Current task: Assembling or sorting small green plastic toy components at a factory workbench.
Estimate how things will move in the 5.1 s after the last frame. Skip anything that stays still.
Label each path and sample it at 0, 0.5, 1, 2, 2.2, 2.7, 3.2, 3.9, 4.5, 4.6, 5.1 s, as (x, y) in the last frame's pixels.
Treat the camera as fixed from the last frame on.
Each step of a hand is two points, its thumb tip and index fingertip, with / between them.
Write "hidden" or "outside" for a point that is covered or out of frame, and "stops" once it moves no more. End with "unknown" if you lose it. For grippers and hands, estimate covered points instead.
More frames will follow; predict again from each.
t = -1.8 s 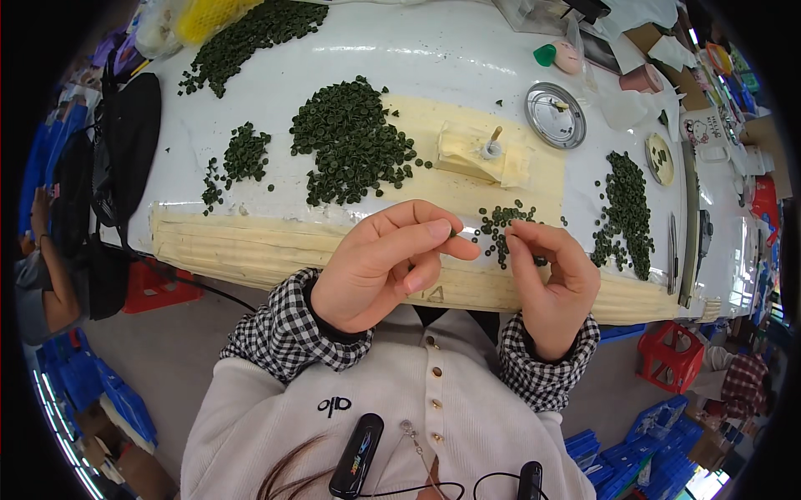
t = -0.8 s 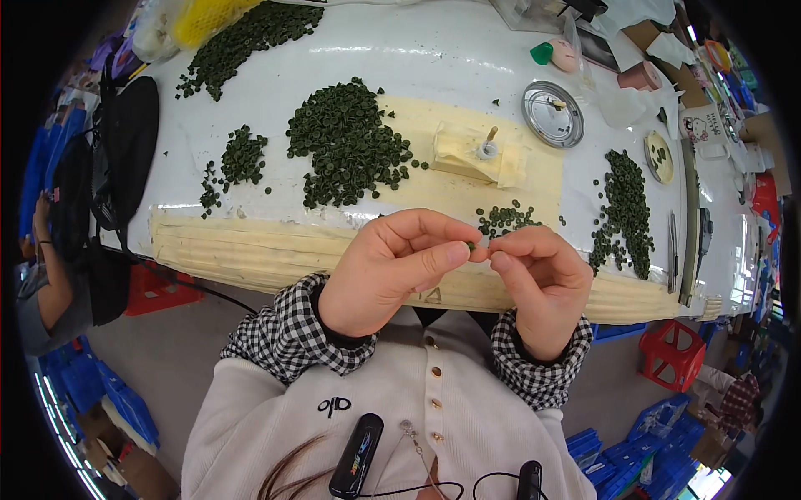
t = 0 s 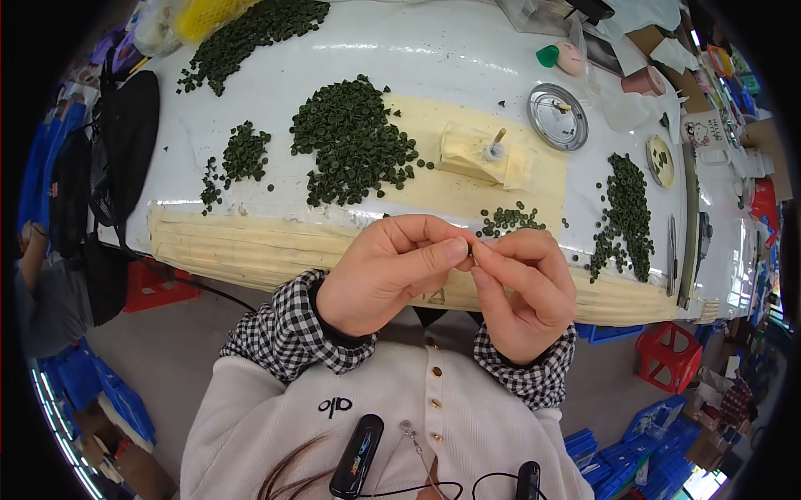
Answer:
small green plastic cone: (469, 250) (479, 273) (480, 260) hidden hidden hidden hidden hidden hidden hidden hidden
left hand: (454, 244)/(475, 244) (465, 268)/(476, 261) (456, 265)/(468, 257) (363, 172)/(392, 167) (357, 185)/(377, 147) (382, 204)/(414, 161) (451, 246)/(473, 238) (452, 245)/(480, 236) (465, 258)/(472, 245) (465, 263)/(471, 249) (465, 267)/(483, 248)
right hand: (478, 268)/(480, 246) (479, 284)/(486, 270) (486, 269)/(490, 254) (528, 245)/(538, 237) (496, 249)/(504, 241) (491, 241)/(504, 234) (509, 256)/(522, 257) (491, 260)/(496, 256) (484, 257)/(490, 253) (485, 259)/(489, 255) (490, 257)/(498, 244)

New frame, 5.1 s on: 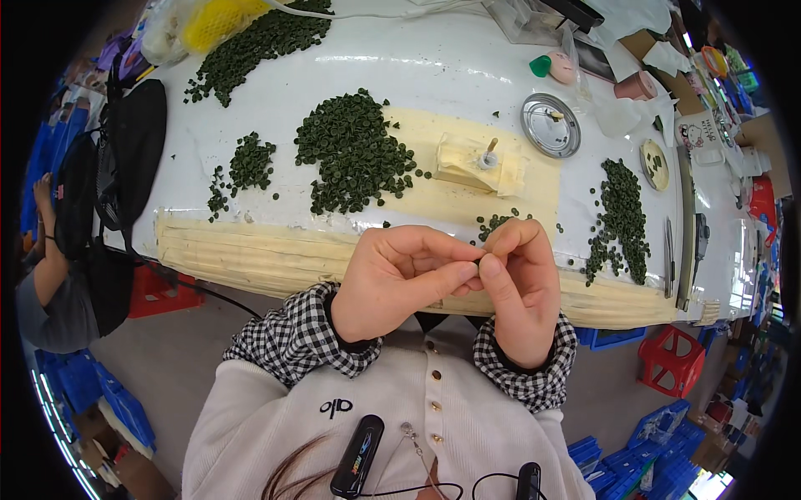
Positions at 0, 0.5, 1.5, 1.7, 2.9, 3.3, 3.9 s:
small green plastic cone: (478, 264) (471, 248) (473, 262) (470, 263) hidden hidden hidden
left hand: (462, 271)/(479, 253) (453, 254)/(468, 233) (453, 273)/(459, 261) (453, 274)/(460, 260) (340, 200)/(329, 182) (249, 217)/(189, 165) (288, 187)/(284, 135)
right hand: (485, 261)/(493, 249) (479, 255)/(487, 239) (479, 269)/(485, 257) (477, 270)/(484, 258) (408, 259)/(391, 222) (411, 253)/(406, 229) (411, 253)/(404, 234)

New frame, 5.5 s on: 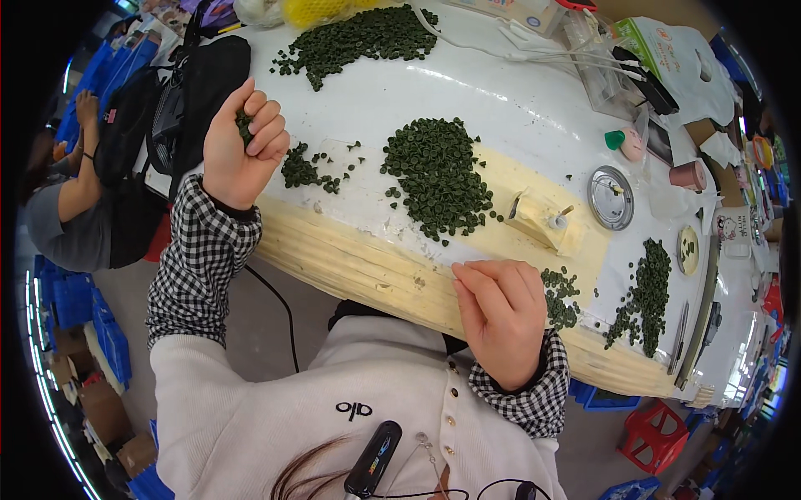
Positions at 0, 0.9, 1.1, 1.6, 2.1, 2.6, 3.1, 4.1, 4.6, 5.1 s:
handful of small green plastic cones: (245, 129) (470, 288) (476, 298) (472, 301) (468, 306) (459, 293) (449, 280) (455, 263) stops
small green plastic cone: hidden hidden hidden hidden hidden (504, 262) (496, 256) (510, 271) (521, 280) (518, 270)
left hand: (255, 84)/(248, 111) (481, 234)/(529, 253) (486, 243)/(527, 268) (509, 287)/(522, 310) (495, 330)/(503, 333) (490, 257)/(505, 267) (488, 246)/(502, 253) (498, 272)/(505, 272) (511, 287)/(519, 275) (507, 276)/(513, 267)
right hand: (463, 286)/(466, 270) (527, 297)/(535, 283) (514, 297)/(517, 282) (521, 320)/(544, 313) (505, 350)/(520, 337) (523, 293)/(534, 289) (541, 283)/(551, 281) (548, 278)/(554, 272) (529, 286)/(540, 283) (522, 290)/(533, 283)

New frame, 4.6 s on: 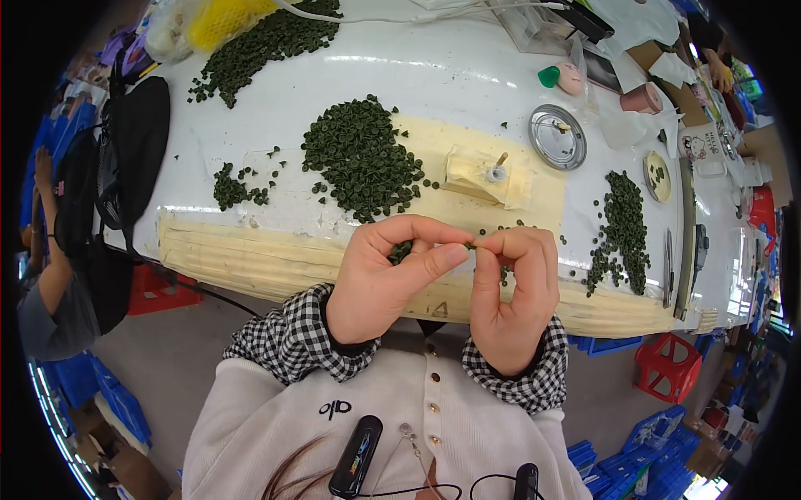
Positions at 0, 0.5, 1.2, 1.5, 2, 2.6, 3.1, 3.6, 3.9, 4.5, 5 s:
handful of small green plastic cones: (400, 251) (396, 249) (410, 263) (406, 263) (404, 267) (362, 235) (399, 272) (420, 280) (420, 288) (418, 270) (414, 273)
small green plastic cone: (469, 246) (463, 236) (477, 276) (473, 271) (473, 264) hidden hidden hidden hidden hidden hidden
left hand: (459, 257)/(467, 242) (452, 246)/(459, 234) (466, 280)/(473, 275) (462, 275)/(467, 270) (454, 274)/(462, 268) (374, 196)/(382, 211) (414, 214)/(446, 235) (446, 251)/(480, 238) (448, 250)/(473, 258) (433, 223)/(470, 253) (466, 294)/(455, 294)
right hand: (481, 251)/(491, 245) (474, 257)/(481, 247) (482, 281)/(489, 269) (479, 279)/(485, 265) (480, 272)/(482, 257) (517, 249)/(524, 241) (503, 254)/(510, 246) (506, 258)/(509, 242) (504, 263)/(508, 250) (494, 269)/(499, 260) (484, 284)/(487, 271)

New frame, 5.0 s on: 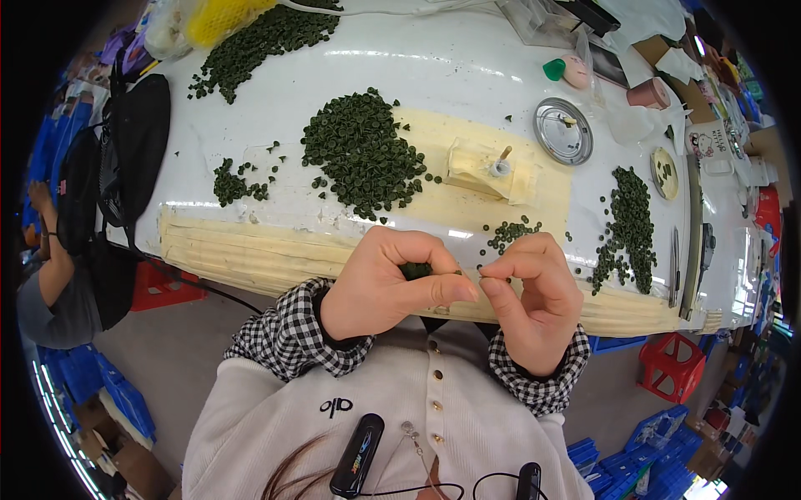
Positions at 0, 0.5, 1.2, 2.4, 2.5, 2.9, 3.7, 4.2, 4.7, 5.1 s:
handful of small green plastic cones: (416, 270) (423, 265) (419, 257) (406, 242) (416, 257) (414, 253) (411, 257) (413, 259) (410, 247) (385, 231)
small green plastic cone: hidden (478, 277) (479, 268) (464, 245) (472, 270) (475, 264) (472, 264) (474, 261) (469, 248) hidden
left hand: (468, 291)/(458, 291) (473, 282)/(472, 276) (468, 274)/(474, 264) (445, 240)/(460, 245) (454, 265)/(466, 271) (457, 262)/(463, 266) (456, 266)/(458, 269) (455, 266)/(462, 265) (450, 251)/(461, 251) (390, 191)/(407, 197)
right hand: (487, 281)/(490, 268) (484, 282)/(493, 272) (491, 271)/(498, 262) (476, 267)/(476, 247) (479, 275)/(485, 259) (476, 272)/(491, 258) (481, 269)/(486, 257) (483, 269)/(483, 255) (490, 262)/(491, 245) (514, 258)/(521, 251)

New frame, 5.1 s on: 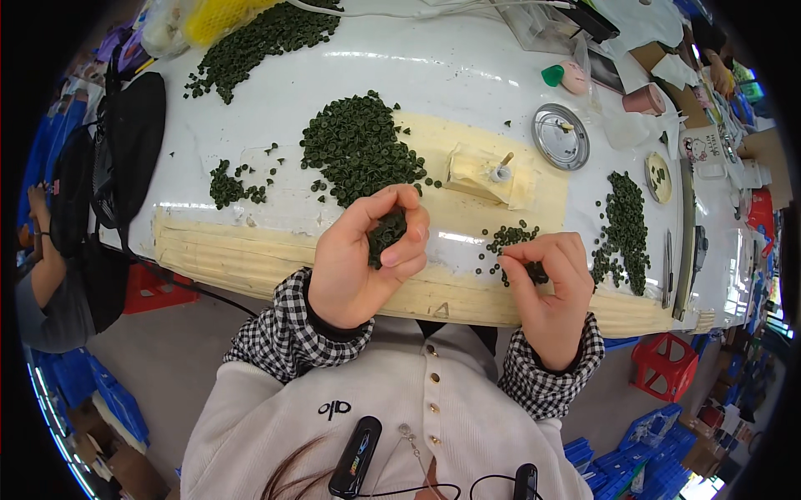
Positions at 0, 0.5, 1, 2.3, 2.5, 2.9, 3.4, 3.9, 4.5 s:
handful of small green plastic cones: (386, 235) (406, 252) (404, 259) hidden hidden hidden hidden hidden (403, 263)
left hand: (391, 194)/(409, 201) (418, 203)/(455, 218) (428, 218)/(463, 211) (421, 218)/(440, 237) (421, 213)/(439, 240) (419, 218)/(435, 242) (418, 218)/(435, 242) (420, 219)/(437, 242) (424, 224)/(458, 223)
right hand: (512, 262)/(520, 254) (496, 258)/(503, 247) (496, 271)/(505, 263) (495, 262)/(506, 254) (498, 261)/(506, 254) (561, 263)/(567, 247) (544, 282)/(559, 257) (528, 272)/(532, 262) (534, 260)/(539, 252)

